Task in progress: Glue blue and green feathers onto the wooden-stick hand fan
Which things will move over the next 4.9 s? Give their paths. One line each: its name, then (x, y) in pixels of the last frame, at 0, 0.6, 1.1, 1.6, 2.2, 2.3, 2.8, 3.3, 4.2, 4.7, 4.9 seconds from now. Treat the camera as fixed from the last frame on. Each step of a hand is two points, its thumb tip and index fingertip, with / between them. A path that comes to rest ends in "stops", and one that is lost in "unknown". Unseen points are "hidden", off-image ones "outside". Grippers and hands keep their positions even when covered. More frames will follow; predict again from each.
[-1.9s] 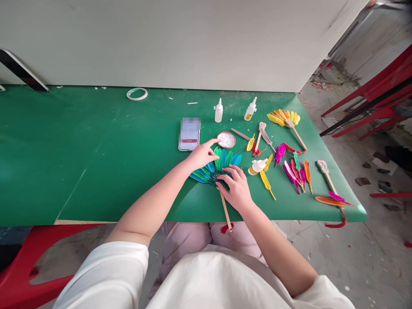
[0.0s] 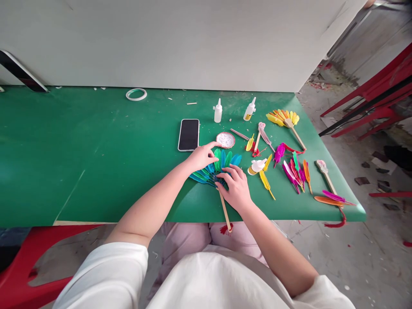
left hand: (219, 160)/(223, 146) (219, 155)/(221, 140) (216, 155)/(221, 138) (210, 144)/(213, 130) (216, 153)/(220, 137) (215, 153)/(219, 138) (215, 153)/(219, 139) (215, 154)/(220, 139) (232, 203)/(233, 184) (226, 208)/(228, 195) (225, 209)/(227, 195)
right hand: (218, 182)/(218, 177) (225, 182)/(218, 178) (224, 183)/(217, 179) (224, 182)/(217, 180) (223, 182)/(216, 179) (223, 182)/(216, 179) (223, 182)/(217, 179) (222, 182)/(216, 179) (306, 154)/(304, 152) (293, 153)/(295, 148) (300, 146)/(301, 142)

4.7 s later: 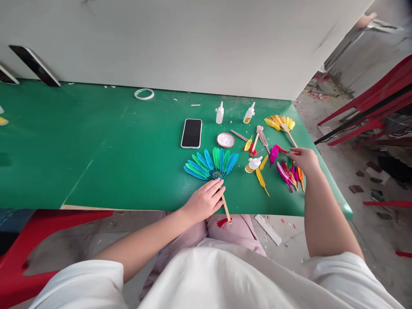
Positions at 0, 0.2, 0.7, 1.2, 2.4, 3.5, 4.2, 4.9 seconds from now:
green feather: (290, 160) (293, 156) (232, 151) (225, 153) (218, 159) stops
magenta feather: hidden (292, 160) (228, 153) (222, 156) (258, 149) stops
left hand: (223, 201)/(226, 189) (222, 202)/(225, 190) (213, 194)/(217, 189) (221, 166)/(220, 156) (217, 149)/(218, 152) (218, 154)/(217, 156) (216, 156)/(218, 140) (219, 155)/(224, 145)
right hand: (288, 155)/(290, 151) (293, 148)/(295, 145) (238, 139)/(234, 136) (227, 142)/(223, 139) (226, 162)/(223, 154) (214, 184)/(216, 174) stops

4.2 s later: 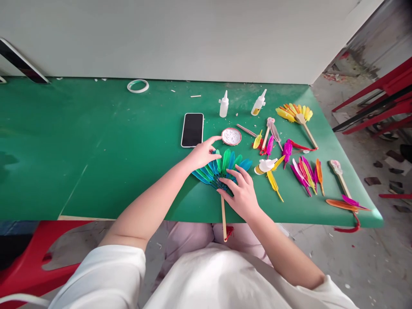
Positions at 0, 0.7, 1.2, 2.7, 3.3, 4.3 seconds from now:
blue and green feather hand fan: (221, 179) (221, 177) (220, 177) (229, 149) (229, 153) (227, 154)
green feather: (225, 160) (225, 160) (225, 160) (197, 160) stops
left hand: (221, 156)/(223, 138) (224, 156)/(230, 142) (224, 151)/(228, 141) (232, 160)/(234, 158) (230, 160)/(228, 164) (230, 160)/(227, 165)
right hand: (221, 189)/(221, 179) (220, 189)/(221, 176) (220, 189)/(220, 178) (228, 169)/(232, 178) (257, 140)/(256, 143) (250, 149)/(249, 151)

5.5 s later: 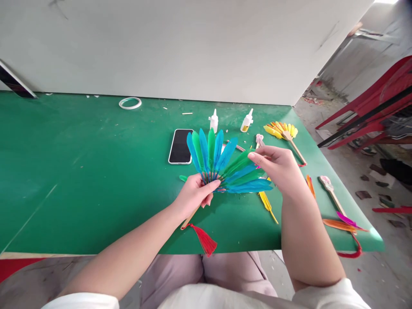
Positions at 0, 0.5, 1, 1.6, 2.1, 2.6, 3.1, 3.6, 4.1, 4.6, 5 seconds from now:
left hand: (220, 181)/(217, 186) (220, 180)/(218, 186) (221, 181)/(220, 185) (220, 183)/(222, 182) (220, 186)/(224, 180) (220, 186)/(224, 178) (220, 187)/(224, 177) (222, 189)/(225, 179) (222, 189)/(225, 179) (223, 188)/(225, 183) (223, 188)/(224, 186)
right hand: (247, 155)/(249, 161) (246, 159)/(249, 166) (244, 159)/(244, 161) (243, 159)/(247, 166) (244, 160)/(248, 166) (243, 159)/(245, 164) (244, 162)/(244, 159) (235, 175)/(235, 178) stops

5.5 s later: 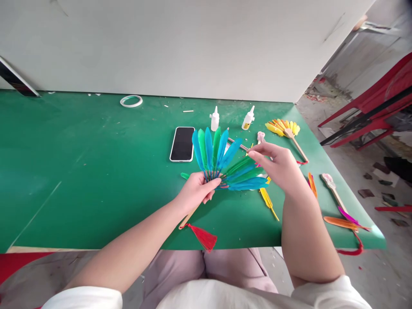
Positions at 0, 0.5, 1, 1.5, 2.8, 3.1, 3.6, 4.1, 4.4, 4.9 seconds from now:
blue and green feather hand fan: (218, 172) (215, 171) (212, 170) (209, 168) (209, 168) (210, 169) stops
left hand: (220, 179)/(220, 183) (223, 178)/(221, 181) (221, 176)/(221, 179) (218, 173)/(217, 174) (217, 172)/(217, 173) (219, 174)/(218, 175) (220, 174)/(219, 176) stops
right hand: (248, 154)/(247, 156) (243, 160)/(248, 166) (243, 159)/(246, 163) (244, 155)/(245, 162) (240, 161)/(238, 164) (240, 162)/(241, 164) (238, 165)/(239, 169) (241, 166)/(239, 166) (242, 161)/(240, 164) (243, 160)/(245, 164)

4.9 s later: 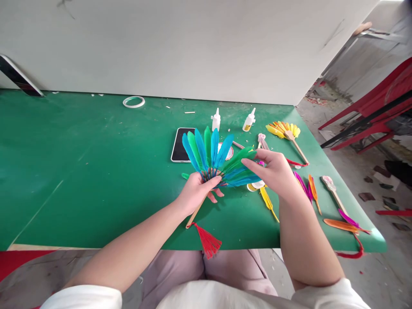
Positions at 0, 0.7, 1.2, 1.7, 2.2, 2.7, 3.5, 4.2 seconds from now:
blue and green feather hand fan: (213, 172) (213, 172) (215, 172) (215, 172) (212, 170) (212, 170) (206, 164) (206, 166)
left hand: (223, 177)/(223, 179) (223, 177)/(223, 178) (224, 178)/(224, 180) (224, 178)/(223, 180) (221, 175)/(222, 177) (222, 175)/(222, 177) (218, 173)/(217, 168) (220, 174)/(220, 171)
right hand: (244, 161)/(246, 165) (240, 164)/(240, 165) (242, 163)/(240, 164) (245, 158)/(247, 164) (241, 164)/(240, 166) (247, 158)/(251, 168) (249, 153)/(247, 154) (255, 148)/(254, 148)

